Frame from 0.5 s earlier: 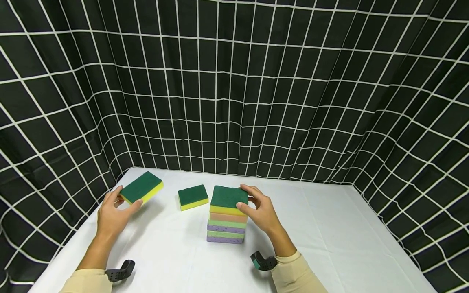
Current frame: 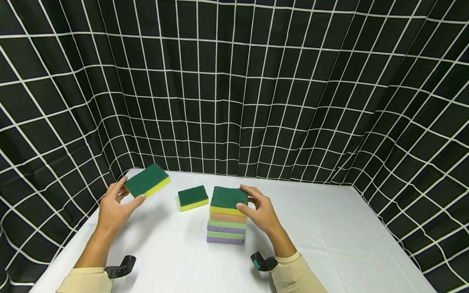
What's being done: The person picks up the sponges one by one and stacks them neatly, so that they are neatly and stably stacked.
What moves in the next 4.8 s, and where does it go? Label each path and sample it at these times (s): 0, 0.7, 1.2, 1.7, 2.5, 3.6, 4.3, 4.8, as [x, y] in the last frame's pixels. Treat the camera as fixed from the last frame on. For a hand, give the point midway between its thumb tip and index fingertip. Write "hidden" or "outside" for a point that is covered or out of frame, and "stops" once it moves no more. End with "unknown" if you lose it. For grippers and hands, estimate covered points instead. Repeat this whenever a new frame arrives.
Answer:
green and yellow sponge: [147, 181] [161, 174] [173, 173] [193, 173] [220, 181] [229, 191] stops
left hand: [140, 186] [151, 178] [163, 175] [182, 175] [210, 180] [221, 186] stops
right hand: [244, 195] [244, 196] [244, 196] [244, 195] [244, 195] [247, 194] [248, 194] [253, 188]

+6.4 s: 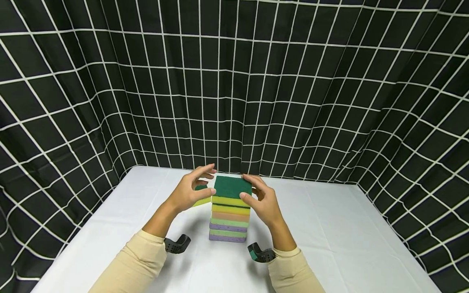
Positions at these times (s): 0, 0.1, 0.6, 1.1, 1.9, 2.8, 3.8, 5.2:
green and yellow sponge: [200, 198] [200, 198] [200, 198] [200, 198] [200, 198] [191, 193] [189, 194] [168, 177]
left hand: [219, 177] [215, 173] [194, 164] [182, 165] [184, 178] [191, 192] [187, 193] [174, 175]

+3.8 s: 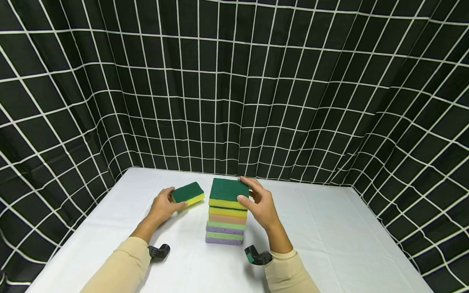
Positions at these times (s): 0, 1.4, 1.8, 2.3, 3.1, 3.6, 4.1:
green and yellow sponge: [188, 195] [176, 174] [176, 170] [187, 166] [210, 170] [220, 177] [225, 182]
left hand: [184, 195] [171, 176] [172, 172] [182, 167] [205, 168] [215, 173] [220, 177]

